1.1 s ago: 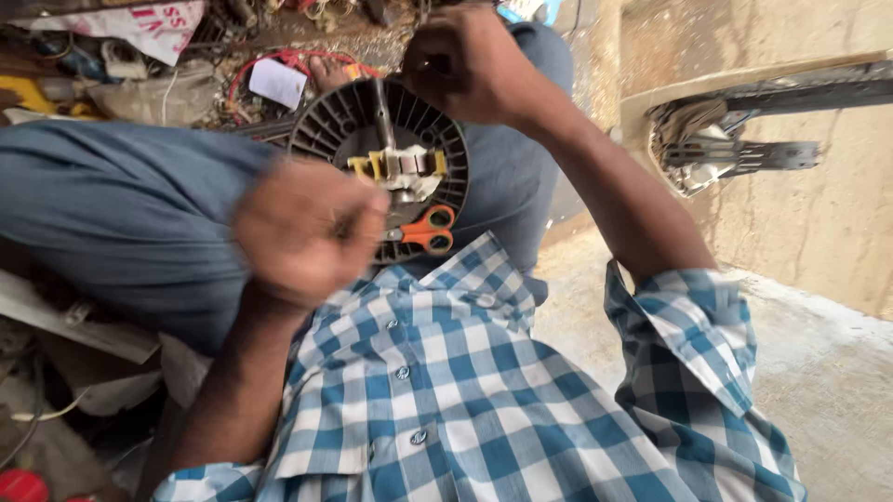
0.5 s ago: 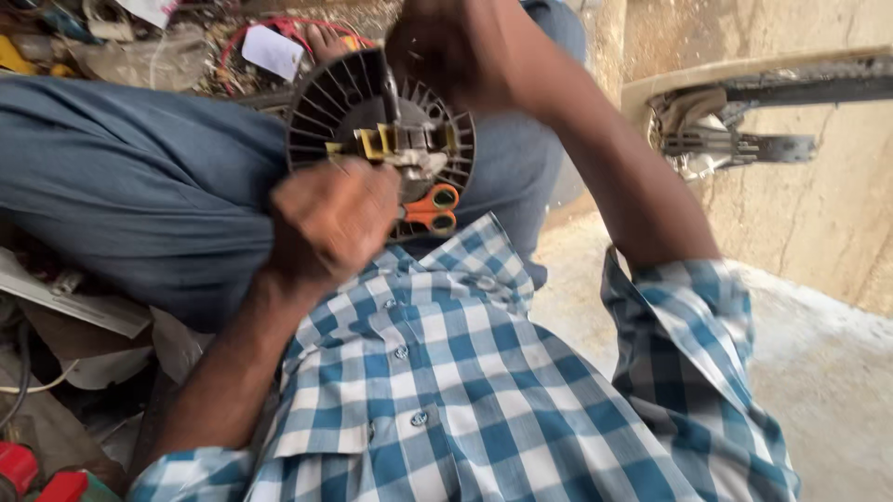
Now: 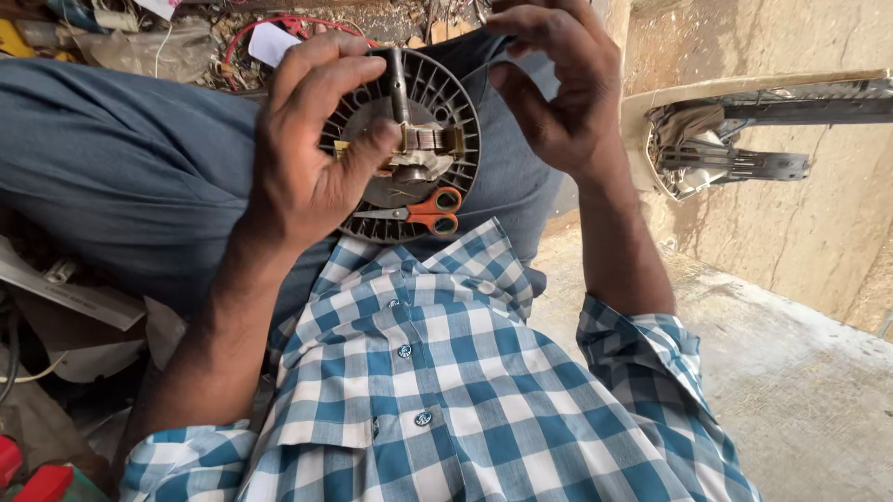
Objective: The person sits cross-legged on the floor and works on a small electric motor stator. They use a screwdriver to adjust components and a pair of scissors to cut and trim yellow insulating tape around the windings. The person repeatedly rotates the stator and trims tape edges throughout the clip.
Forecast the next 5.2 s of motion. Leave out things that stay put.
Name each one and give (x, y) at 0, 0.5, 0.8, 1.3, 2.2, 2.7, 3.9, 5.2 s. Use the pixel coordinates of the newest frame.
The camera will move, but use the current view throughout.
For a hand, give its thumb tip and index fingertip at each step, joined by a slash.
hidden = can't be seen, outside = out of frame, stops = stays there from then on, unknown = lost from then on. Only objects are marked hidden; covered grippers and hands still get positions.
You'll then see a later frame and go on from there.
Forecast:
thin copper winding wire: hidden hidden hidden (432, 13) (406, 129) hidden hidden (405, 160)
left hand: (389, 149)/(372, 86) (335, 134)/(336, 93) (444, 201)/(436, 160) (413, 180)/(389, 177) (402, 155)/(397, 140) (407, 159)/(401, 140) (395, 145)/(393, 127) (398, 167)/(394, 162)
right hand: (492, 76)/(496, 35) (432, 103)/(426, 101) (425, 159)/(420, 134) (424, 50)/(437, 37) (419, 172)/(426, 139) (432, 154)/(446, 136) (432, 165)/(437, 129) (452, 97)/(450, 87)

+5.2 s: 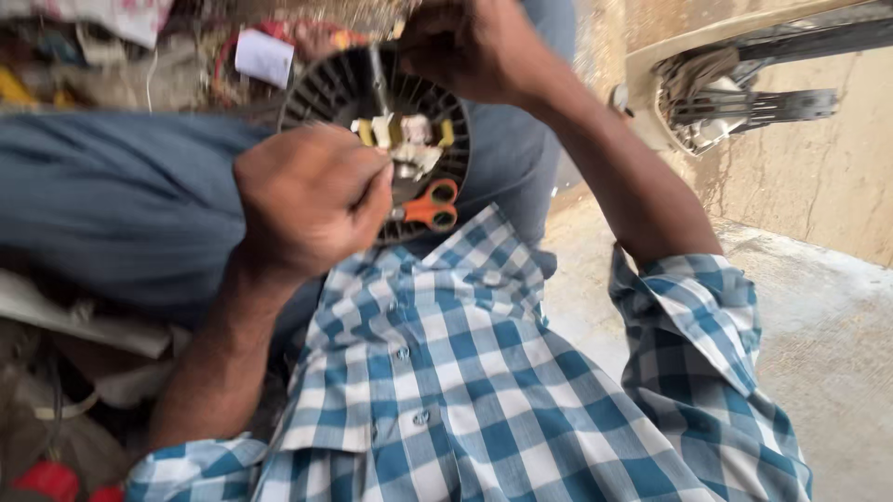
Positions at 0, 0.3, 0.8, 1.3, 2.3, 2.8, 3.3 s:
thin copper winding wire: (386, 156) (476, 112) hidden hidden hidden (410, 80) (370, 206)
left hand: (378, 166)/(373, 161) (421, 100)/(418, 81) (428, 83)/(413, 68) (385, 174)/(378, 154) (323, 164)/(228, 39) (390, 76)/(376, 65) (412, 190)/(402, 178)
right hand: (428, 85)/(424, 76) (451, 168)/(455, 166) (488, 53)/(479, 47) (410, 53)/(402, 41) (450, 113)/(399, 75) (442, 26)/(439, 25) (432, 108)/(424, 92)

